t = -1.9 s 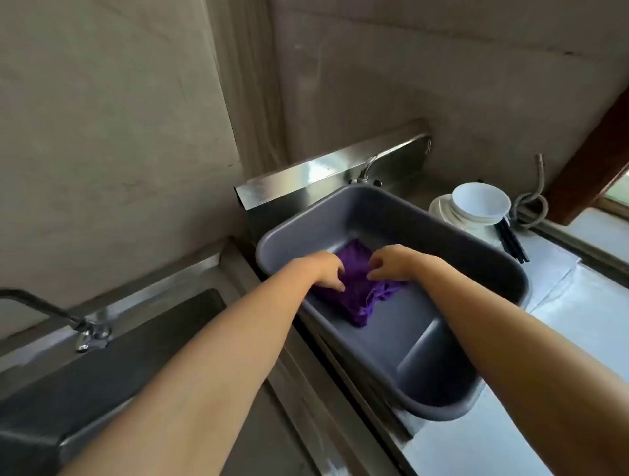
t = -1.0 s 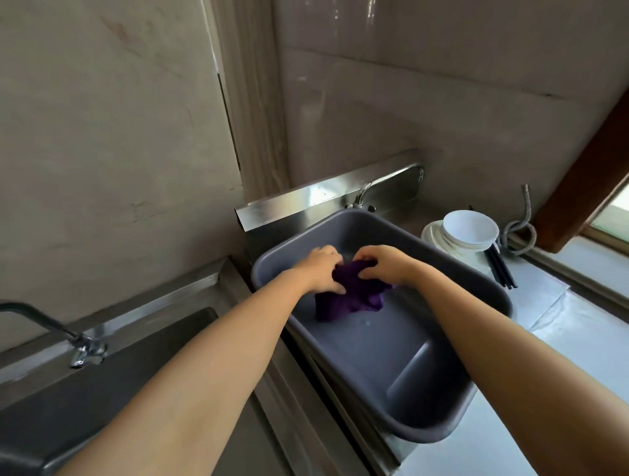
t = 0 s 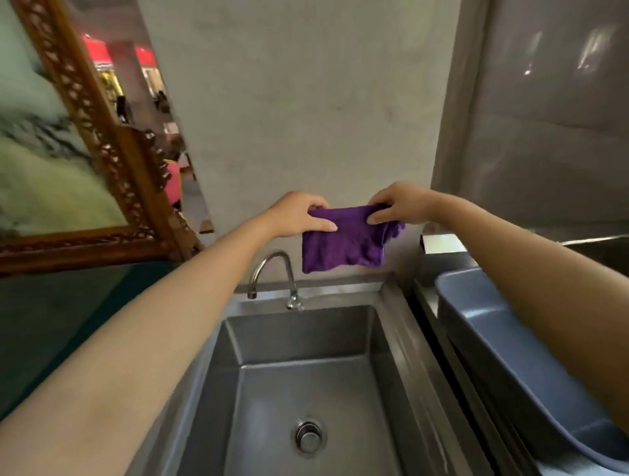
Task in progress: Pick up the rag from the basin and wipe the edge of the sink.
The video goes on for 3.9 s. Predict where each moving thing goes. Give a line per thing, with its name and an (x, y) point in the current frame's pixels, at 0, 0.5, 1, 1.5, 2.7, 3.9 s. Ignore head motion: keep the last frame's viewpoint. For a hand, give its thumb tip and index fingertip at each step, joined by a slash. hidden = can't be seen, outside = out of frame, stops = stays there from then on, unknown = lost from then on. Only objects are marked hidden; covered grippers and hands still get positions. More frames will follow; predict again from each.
purple rag: (348, 238) (178, 303) (170, 341) (186, 372) (207, 328) (245, 303)
left hand: (336, 228)/(330, 222) (159, 293)/(161, 290) (154, 330)/(157, 327) (171, 372)/(172, 368) (192, 358)/(179, 349) (203, 329)/(193, 320)
right hand: (368, 219)/(364, 217) (195, 277)/(195, 271) (187, 313)/(189, 311) (193, 348)/(199, 336) (199, 331)/(208, 316) (237, 309)/(248, 298)

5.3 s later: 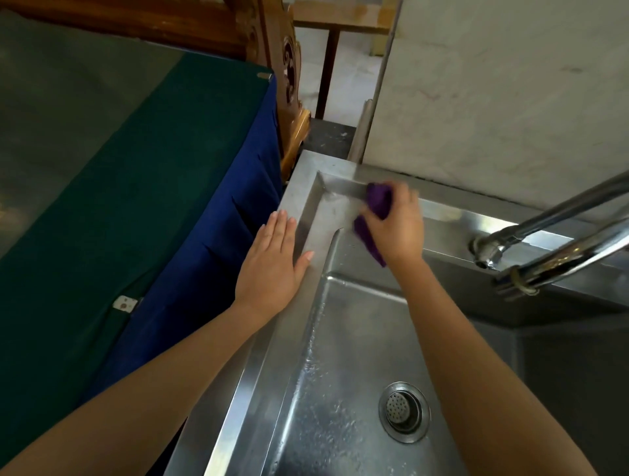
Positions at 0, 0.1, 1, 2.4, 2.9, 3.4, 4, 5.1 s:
purple rag: (375, 218) (425, 191) (335, 183) (297, 173) (290, 213) (268, 271) (230, 336) (241, 297)
left hand: (310, 250)/(288, 216) (311, 251)/(289, 215) (305, 246)/(288, 216) (310, 250)/(288, 216) (282, 312)/(265, 281) (263, 387)/(244, 341) (232, 472)/(217, 408) (238, 469)/(218, 407)
right hand: (366, 205)/(383, 185) (415, 182)/(448, 168) (327, 189)/(331, 161) (301, 178)/(302, 161) (291, 225)/(296, 206) (266, 288)/(274, 261) (231, 351)/(236, 318) (234, 310)/(239, 284)

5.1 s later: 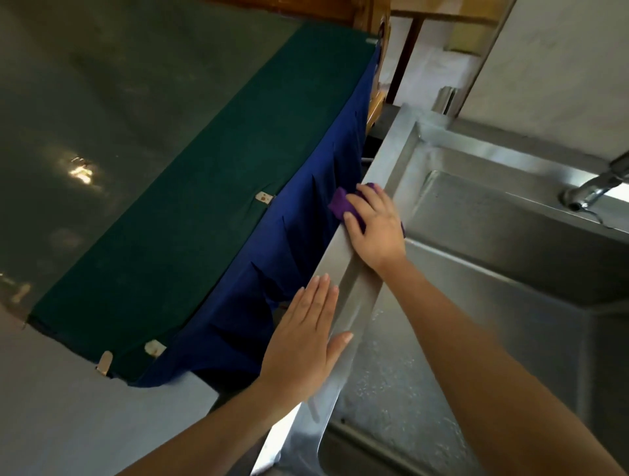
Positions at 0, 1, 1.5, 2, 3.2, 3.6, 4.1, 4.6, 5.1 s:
purple rag: (352, 206) (300, 341) (267, 439) (341, 316) (276, 461) outside (257, 466) (275, 457) outside
left hand: (348, 325)/(327, 287) (289, 458)/(275, 399) outside/(250, 453) outside/(240, 451) outside/(243, 451) outside/(228, 465) outside outside outside
right hand: (349, 213)/(348, 199) (295, 360)/(304, 330) (264, 466)/(264, 417) (335, 332)/(341, 307) (253, 471)/(259, 431) outside outside/(235, 448) outside/(248, 452) outside

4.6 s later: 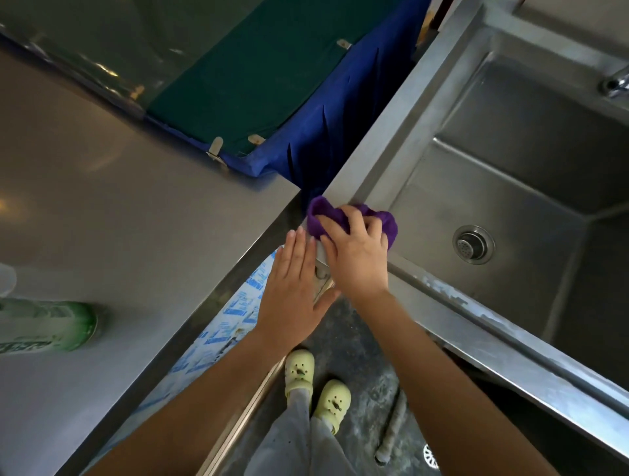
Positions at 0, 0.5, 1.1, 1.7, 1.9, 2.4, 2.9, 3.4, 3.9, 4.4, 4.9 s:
purple rag: (349, 222) (451, 290) (467, 300) (474, 311) (548, 354) (593, 390) (561, 365) outside outside outside outside
left hand: (339, 283)/(308, 238) (363, 293)/(340, 248) (402, 291)/(395, 267) (401, 288)/(394, 270) (420, 298)/(403, 275) (466, 333)/(452, 304) (481, 346)/(462, 311) (585, 416)/(559, 369) outside/(600, 394) outside outside
right hand: (328, 236)/(326, 221) (421, 300)/(427, 281) (430, 293)/(433, 285) (439, 304)/(446, 296) (511, 343)/(515, 336) (561, 363)/(555, 366) (526, 349)/(528, 341) outside outside outside outside

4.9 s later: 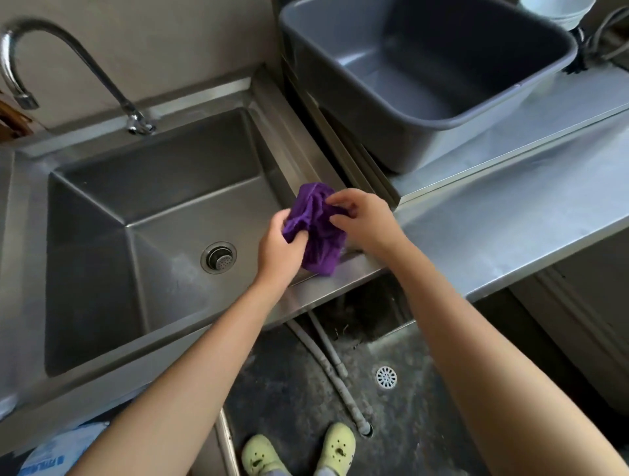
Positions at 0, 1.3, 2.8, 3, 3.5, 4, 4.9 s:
purple rag: (316, 227) (332, 207) (301, 154) (292, 142) (278, 121) (262, 97) (239, 95)
left hand: (305, 231)/(297, 210) (324, 223)/(329, 208) (301, 163)/(308, 150) (294, 151)/(300, 138) (278, 126)/(285, 115) (262, 100)/(268, 89) (240, 103)/(242, 99)
right hand: (334, 215)/(325, 200) (325, 241)/(350, 210) (298, 178)/(313, 152) (291, 163)/(304, 139) (276, 138)/(288, 115) (261, 108)/(271, 88) (257, 99)/(258, 85)

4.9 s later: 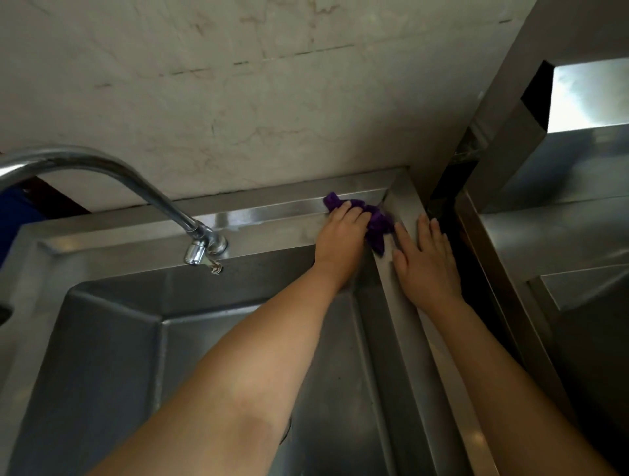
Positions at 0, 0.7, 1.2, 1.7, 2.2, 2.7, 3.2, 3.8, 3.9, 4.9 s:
purple rag: (362, 218) (321, 240) (297, 206) (234, 235) (219, 217) (302, 229) (366, 202) (252, 237) (268, 236) (300, 257)
chrome gooseneck faucet spout: (79, 158) (79, 158) (79, 158) (32, 165) (26, 141) (51, 126) (52, 123) (51, 125) (50, 125) (58, 165)
left hand: (361, 232)/(364, 222) (313, 220)/(315, 205) (187, 229)/(162, 218) (152, 152)/(168, 195) (168, 144)/(169, 186) (181, 140)/(180, 177) (183, 139)/(183, 170) (187, 142)/(186, 178) (187, 141)/(184, 177) (180, 169)/(177, 175)
right hand: (395, 245)/(400, 216) (307, 257)/(329, 205) (300, 213)/(298, 178) (195, 220)/(189, 227) (220, 230)/(207, 218) (292, 261)/(302, 236) (351, 207)/(366, 187) (243, 252)/(246, 236) (259, 247)/(263, 230) (295, 240)/(307, 237)

